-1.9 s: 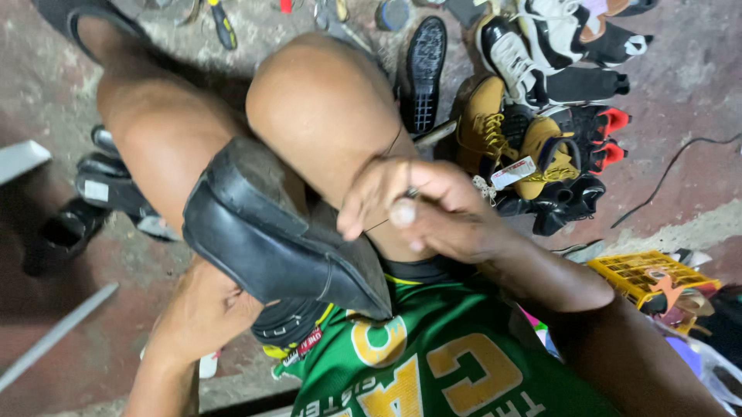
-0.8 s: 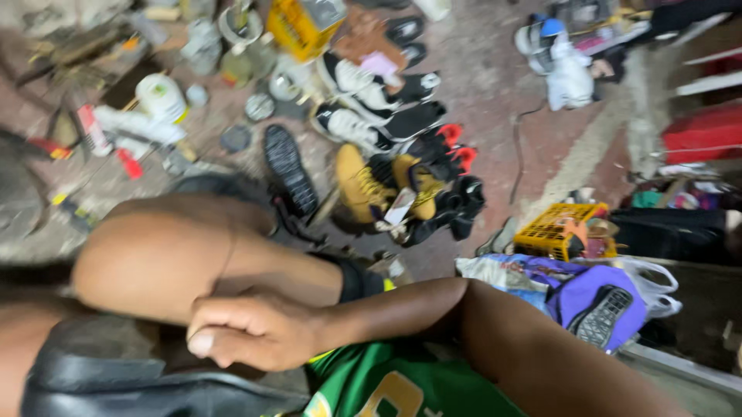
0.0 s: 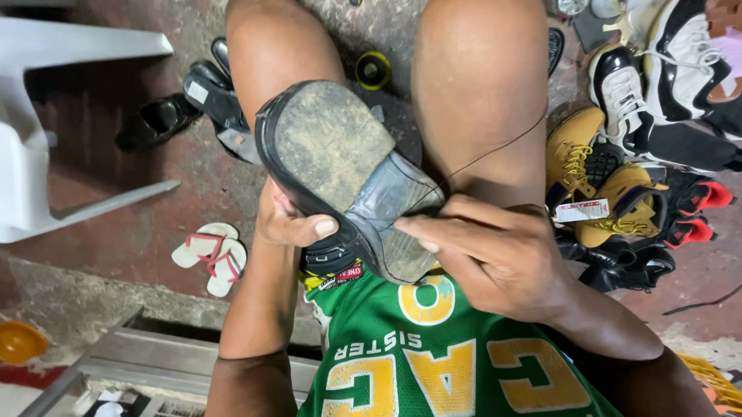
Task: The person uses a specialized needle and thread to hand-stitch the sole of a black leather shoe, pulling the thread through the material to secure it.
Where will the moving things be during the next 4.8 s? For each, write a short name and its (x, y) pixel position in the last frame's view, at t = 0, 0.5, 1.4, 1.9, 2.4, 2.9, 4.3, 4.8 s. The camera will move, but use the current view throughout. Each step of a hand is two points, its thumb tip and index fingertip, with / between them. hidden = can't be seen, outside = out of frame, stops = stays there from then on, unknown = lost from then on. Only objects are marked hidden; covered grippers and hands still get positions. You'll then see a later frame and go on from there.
black leather shoe: (348, 185) (348, 173) (366, 160) (365, 159) (370, 158) (370, 158) (368, 178) (368, 187)
wooden-handled stitching awl: (420, 220) (409, 219) (420, 200) (411, 196) (416, 196) (428, 190) (432, 198) (438, 201)
black thread: (493, 151) (479, 139) (502, 136) (506, 135) (517, 126) (515, 127) (272, 179) (272, 179)
left hand: (325, 224)/(326, 135) (338, 219)/(340, 138) (386, 226)/(382, 179) (380, 217)/(373, 187) (381, 214)/(376, 183) (379, 213)/(379, 185) (380, 219)/(390, 201) (392, 231)/(399, 195)
right hand: (439, 240)/(408, 218) (434, 243)/(402, 213) (437, 205)/(416, 191) (428, 205)/(413, 188) (420, 198)/(423, 186) (440, 195)/(438, 183) (429, 210)/(452, 192) (450, 213)/(429, 195)

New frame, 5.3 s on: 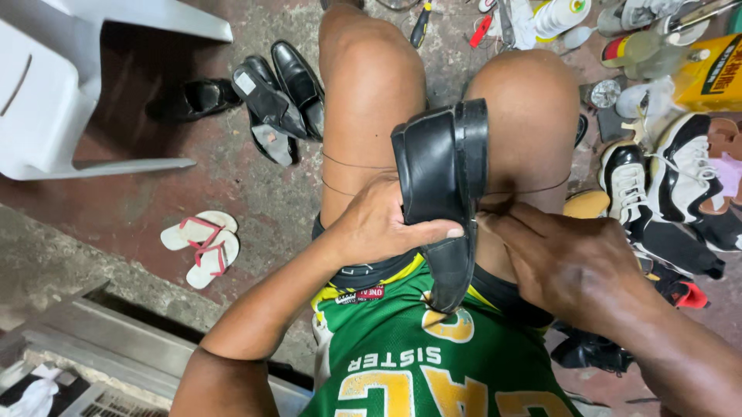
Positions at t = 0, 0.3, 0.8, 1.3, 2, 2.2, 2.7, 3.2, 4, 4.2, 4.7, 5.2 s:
black leather shoe: (443, 195) (444, 194) (472, 193) (463, 190) (443, 181) (443, 183) (439, 181) (448, 173) (447, 152) (448, 153) (462, 149) (446, 154)
wooden-handled stitching awl: (485, 219) (487, 221) (530, 216) (529, 215) (492, 213) (490, 215) (509, 213) (552, 233) (498, 241) (524, 253) (565, 255) (492, 233)
black thread: (354, 166) (354, 166) (356, 171) (399, 195) (531, 180) (528, 180) (502, 180) (517, 189) (570, 166) (587, 191) (545, 207) (597, 171)
left hand: (453, 238)/(451, 203) (452, 233)/(451, 197) (304, 149)/(294, 119) (388, 160)/(399, 178) (415, 211)/(417, 215) (409, 208)/(425, 204) (423, 211)/(420, 211) (407, 185)/(392, 178) (447, 207)/(455, 161) (442, 204)/(451, 162) (463, 215)/(482, 175) (494, 262)/(517, 171)
right hand: (519, 249)/(492, 219) (498, 232)/(489, 215) (529, 220)/(516, 211) (518, 217)/(506, 210) (495, 228)/(488, 212) (496, 225)/(489, 211) (482, 230)/(522, 209) (521, 231)/(557, 234) (477, 242)/(483, 232) (510, 261)/(504, 263) (524, 248)/(523, 238) (489, 230)/(492, 216)

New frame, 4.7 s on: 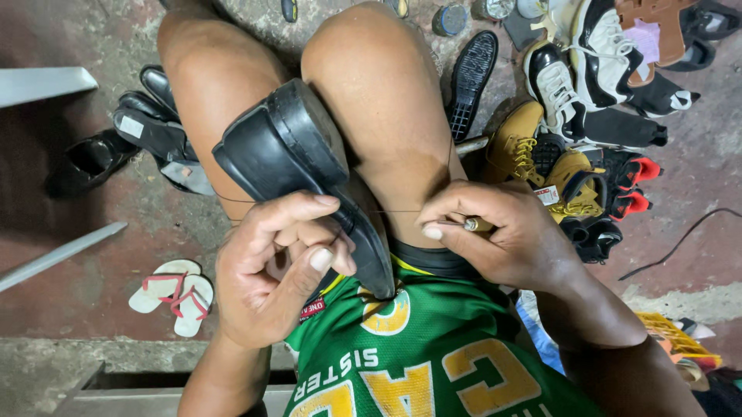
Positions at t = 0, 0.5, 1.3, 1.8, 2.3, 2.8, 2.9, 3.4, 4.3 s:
black leather shoe: (304, 174) (301, 177) (307, 175) (312, 190) (318, 188) (317, 197) (322, 195) (318, 196) (336, 229)
wooden-handled stitching awl: (473, 224) (386, 234) (412, 235) (414, 220) (409, 216) (436, 212) (440, 206) (455, 197) (409, 199)
black thread: (400, 211) (442, 150) (420, 154) (424, 143) (428, 152) (422, 172) (411, 173) (397, 177) (463, 144)
left hand: (327, 244)/(327, 199) (398, 262)/(371, 173) (404, 266)/(360, 165) (276, 232)/(256, 233) (263, 209)/(266, 201) (310, 218)/(310, 219) (312, 218)/(308, 220) (304, 221)/(280, 233) (338, 257)/(339, 217)
right hand: (433, 229)/(428, 220) (381, 232)/(381, 216) (426, 227)/(416, 190) (373, 259)/(385, 168) (367, 250)/(376, 158) (404, 234)/(398, 149) (409, 224)/(397, 152) (416, 227)/(403, 129) (398, 208)/(405, 223)

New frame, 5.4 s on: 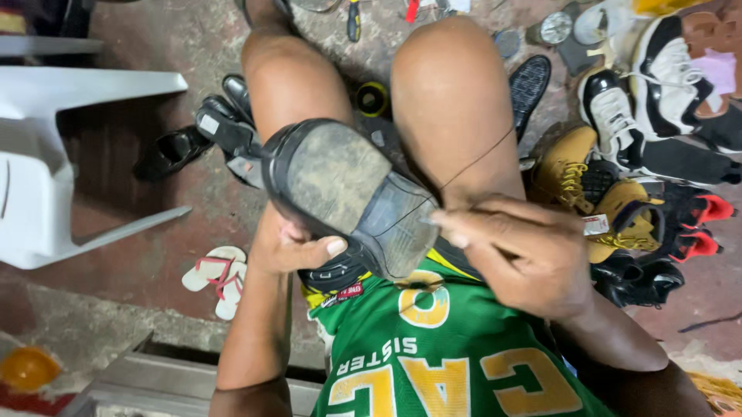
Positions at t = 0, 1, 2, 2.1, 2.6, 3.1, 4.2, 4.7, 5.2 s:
black leather shoe: (348, 199) (358, 183) (361, 180) (360, 172) (368, 176) stops
wooden-handled stitching awl: (446, 220) (408, 210) (405, 211) (407, 206) (424, 196) (432, 190) (441, 190) (413, 202) (416, 197)
black thread: (473, 164) (455, 150) (475, 135) (475, 135) (286, 198) (293, 174) (328, 203) (475, 144) (481, 139)
left hand: (333, 247)/(334, 168) (365, 233)/(364, 173) (375, 231)/(372, 208) (367, 229)/(362, 205) (198, 177)/(174, 150) (245, 169)/(243, 171) (323, 173)/(340, 171) (349, 202)/(353, 197) (341, 202)/(343, 202)
right hand: (459, 225)/(442, 205) (433, 218)/(406, 203) (411, 218)/(413, 208) (420, 211)/(417, 201) (431, 201)/(427, 193) (439, 198)/(431, 191) (422, 198)/(416, 190) (422, 214)/(410, 196) (423, 203)/(430, 194)

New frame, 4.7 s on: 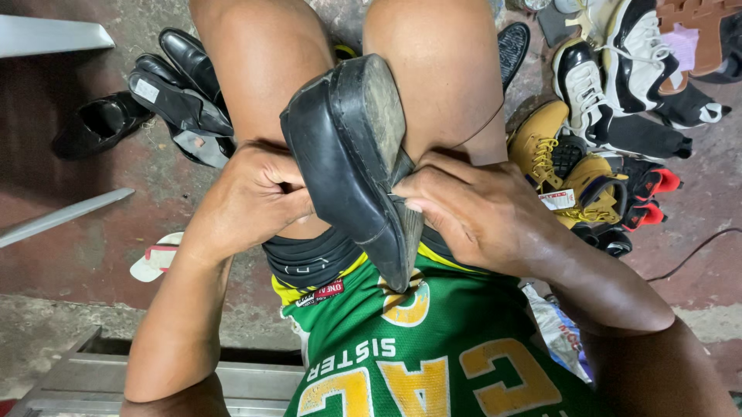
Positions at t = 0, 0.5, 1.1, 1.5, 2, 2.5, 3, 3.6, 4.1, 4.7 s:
black leather shoe: (352, 168) (357, 166) (356, 169) (362, 165) (366, 155) (355, 146) (361, 141) (361, 146) (356, 154) (355, 160)
wooden-handled stitching awl: (406, 197) (409, 192) (441, 188) (483, 184) (441, 214) (498, 235) (479, 227) (457, 217) (458, 196) (474, 174)
black thread: (478, 133) (483, 127) (435, 171) (460, 149) (506, 128) (499, 158) (459, 138) (459, 110) (463, 116) (461, 128)
left hand: (329, 196)/(334, 190) (319, 196)/(321, 196) (321, 190)/(303, 198) (295, 184)/(277, 169) (376, 208)/(372, 205) (377, 226)/(399, 187) (432, 249)/(392, 143) (342, 220)/(345, 208) (288, 183)/(273, 197) (281, 182)/(261, 201)
right hand: (416, 210)/(403, 190) (417, 199)/(424, 188) (411, 223)/(473, 184) (442, 207)/(494, 189) (408, 228)/(412, 190) (471, 254)/(471, 249) (506, 115)/(505, 105) (462, 221)/(434, 186) (431, 212)/(447, 144) (472, 173)/(470, 141)

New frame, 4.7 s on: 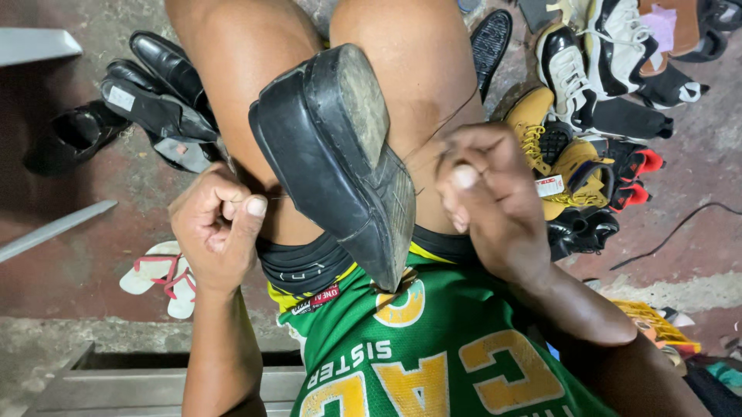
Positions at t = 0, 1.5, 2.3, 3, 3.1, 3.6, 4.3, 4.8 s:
black leather shoe: (336, 164) (332, 168) (341, 175) (344, 166) (337, 171) (315, 199) (327, 189) (334, 178)
wooden-handled stitching awl: (458, 174) (486, 186) (448, 129) (470, 153) (478, 169) (360, 237) (386, 192) (371, 192)
black thread: (441, 127) (434, 196) (482, 80) (443, 141) (483, 83) (459, 165) (473, 122) (473, 122)
left hand: (260, 192)/(241, 213) (303, 204)/(292, 201) (330, 209)/(329, 191) (350, 211)/(340, 189) (332, 205)/(331, 185) (283, 226)/(289, 162) (347, 235)/(333, 183) (360, 226)/(342, 184)
right hand: (455, 174)/(452, 140) (445, 202)/(454, 206) (438, 148)/(439, 170) (483, 132)/(443, 157) (485, 148)/(444, 140) (393, 247)/(364, 230) (408, 193)/(382, 185) (376, 196)/(379, 189)

